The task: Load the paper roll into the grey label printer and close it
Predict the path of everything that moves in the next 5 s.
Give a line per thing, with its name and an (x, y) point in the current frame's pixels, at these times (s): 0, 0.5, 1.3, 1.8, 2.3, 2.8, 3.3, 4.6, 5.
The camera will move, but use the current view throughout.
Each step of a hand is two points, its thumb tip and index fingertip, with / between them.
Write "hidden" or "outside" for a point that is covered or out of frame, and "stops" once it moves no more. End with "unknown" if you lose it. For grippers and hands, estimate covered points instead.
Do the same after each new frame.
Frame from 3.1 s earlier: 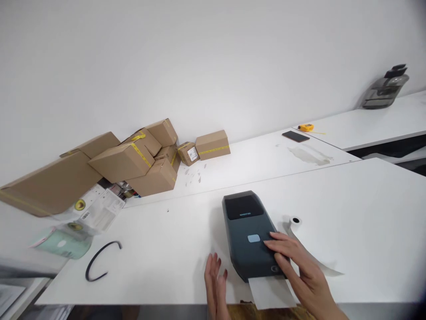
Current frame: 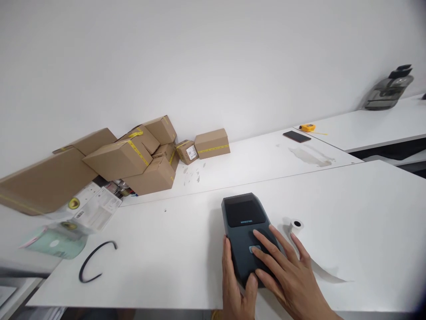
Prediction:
grey label printer: (250, 237) (254, 242) (257, 240) (249, 229) (246, 224) (246, 223) (245, 224) hidden (247, 223)
large white paper roll: hidden hidden (250, 233) (250, 233) (246, 228) (244, 226) (293, 200) (282, 199) (282, 199)
small white paper roll: (296, 228) (296, 228) (296, 228) hidden hidden hidden hidden (298, 230) (299, 239)
left hand: (244, 268)/(227, 243) (246, 276)/(224, 245) (232, 221)/(221, 193) (217, 170)/(207, 158) (228, 220)/(223, 207) (226, 222)/(221, 208) (224, 223)/(221, 209) unknown
right hand: (257, 265)/(252, 250) (286, 267)/(282, 239) (274, 220)/(266, 194) (245, 157)/(242, 153) (245, 229)/(234, 214) (251, 239)/(228, 217) (307, 209)/(274, 182) (298, 235)/(287, 222) (287, 252)/(272, 232)

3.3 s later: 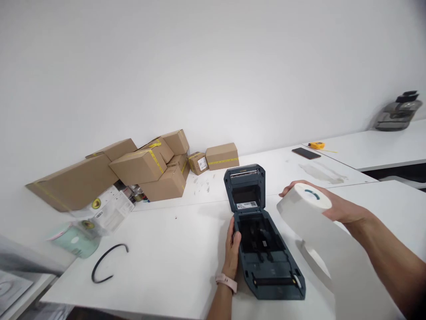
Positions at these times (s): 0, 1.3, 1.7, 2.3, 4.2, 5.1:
large white paper roll: (305, 206) (294, 212) stops
small white paper roll: hidden (312, 243) (313, 245) (255, 240) (260, 236) (260, 242)
right hand: (318, 216)/(286, 193) (312, 248)/(300, 236) (301, 258)/(286, 240) (263, 246)/(253, 238) (255, 242)/(253, 238) (289, 268)/(270, 250)

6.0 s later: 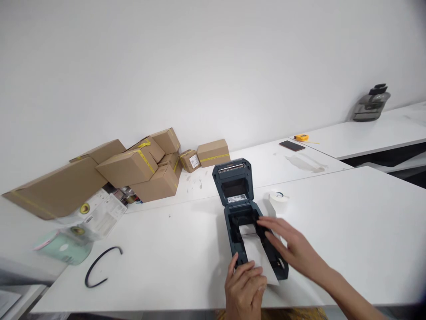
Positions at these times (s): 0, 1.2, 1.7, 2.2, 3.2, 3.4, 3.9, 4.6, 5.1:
grey label printer: (246, 224) (252, 235) (253, 237) (253, 236) (253, 236) (253, 236) (253, 237) (253, 237) (252, 233)
left hand: (257, 280)/(267, 282) (261, 288)/(272, 291) (265, 290)/(274, 293) (241, 276)/(228, 254) (238, 269)/(229, 259) (253, 284)/(265, 312) (272, 285)/(281, 312) (247, 271)/(230, 249) (233, 247)/(222, 228)
right hand: (269, 231)/(258, 222) (272, 255)/(261, 238) (273, 260)/(266, 241) (273, 253)/(277, 231) (286, 262)/(280, 236) (293, 267)/(281, 240) (287, 266)/(284, 240) (258, 262)/(252, 246) (278, 234)/(272, 210)

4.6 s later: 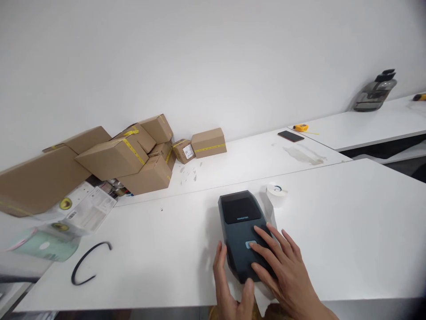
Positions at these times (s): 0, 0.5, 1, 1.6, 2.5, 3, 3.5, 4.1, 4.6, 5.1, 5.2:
grey label printer: (248, 235) (249, 232) (242, 220) stops
large white paper roll: (277, 195) (277, 195) (277, 195) (277, 195) (277, 195) (277, 195) (277, 195) (277, 195) (275, 190) (242, 222) (241, 222)
small white paper roll: hidden hidden (244, 228) (242, 228) (243, 228) (244, 230) (294, 222) (289, 218) stops
left hand: (242, 274)/(224, 248) (228, 251)/(216, 228) (232, 215)/(226, 204) (231, 217)/(218, 203) (224, 194)/(210, 176) (231, 216)/(211, 195) (228, 215)/(213, 197) (228, 215)/(214, 198) (225, 215)/(230, 210) (222, 213)/(230, 212) (222, 213)/(230, 212)
right hand: (255, 263)/(249, 247) (279, 236)/(273, 209) (244, 149)/(237, 158) (243, 222)/(240, 225) (243, 230)/(241, 228) (241, 233)/(240, 230) (297, 227)/(286, 217) (289, 200)/(287, 187) (274, 196)/(265, 183) (248, 239)/(230, 214) (246, 239)/(231, 214)

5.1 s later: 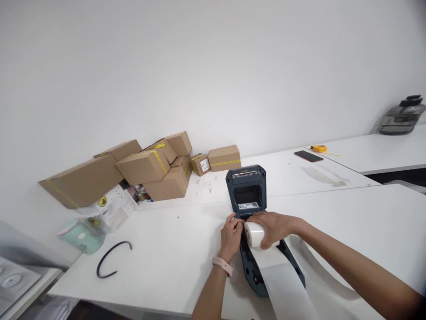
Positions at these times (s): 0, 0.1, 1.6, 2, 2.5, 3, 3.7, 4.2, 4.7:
grey label printer: (260, 233) (259, 233) (265, 245) (266, 246) (266, 246) (266, 242) (265, 246) stops
left hand: (239, 223)/(247, 223) (239, 223)/(246, 223) (286, 311)/outside (282, 312)/outside (251, 284)/(247, 280) (255, 260)/(241, 248) (286, 303)/(290, 310) (289, 301)/(289, 309) (236, 276)/(235, 267)
right hand: (264, 250)/(246, 225) (263, 251)/(247, 226) (289, 264)/(275, 252) (288, 261)/(289, 237) (288, 264)/(291, 244) (290, 266)/(291, 244) (314, 278)/(289, 253) (303, 281)/(282, 260) (272, 272)/(265, 255)

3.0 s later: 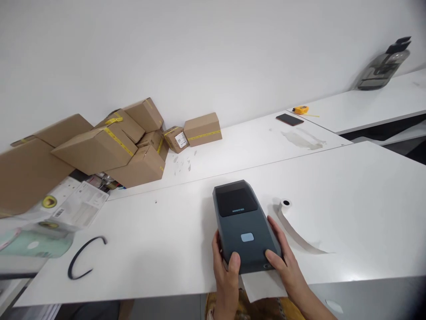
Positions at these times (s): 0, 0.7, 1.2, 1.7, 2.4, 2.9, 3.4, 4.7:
grey label printer: (244, 226) (243, 230) (243, 230) (243, 230) (244, 229) (241, 232) (237, 213) (238, 212)
left hand: (232, 248)/(220, 231) (262, 284)/(266, 281) (266, 281)/(265, 280) (213, 268)/(213, 253) (224, 261)/(216, 238) (204, 208)/(203, 195) (221, 208)/(213, 195) (219, 208)/(225, 204)
right hand: (267, 246)/(269, 219) (291, 258)/(267, 233) (281, 264)/(260, 245) (249, 257)/(243, 241) (280, 251)/(271, 221) (247, 189)/(240, 161) (225, 140)/(223, 132) (244, 232)/(230, 215)

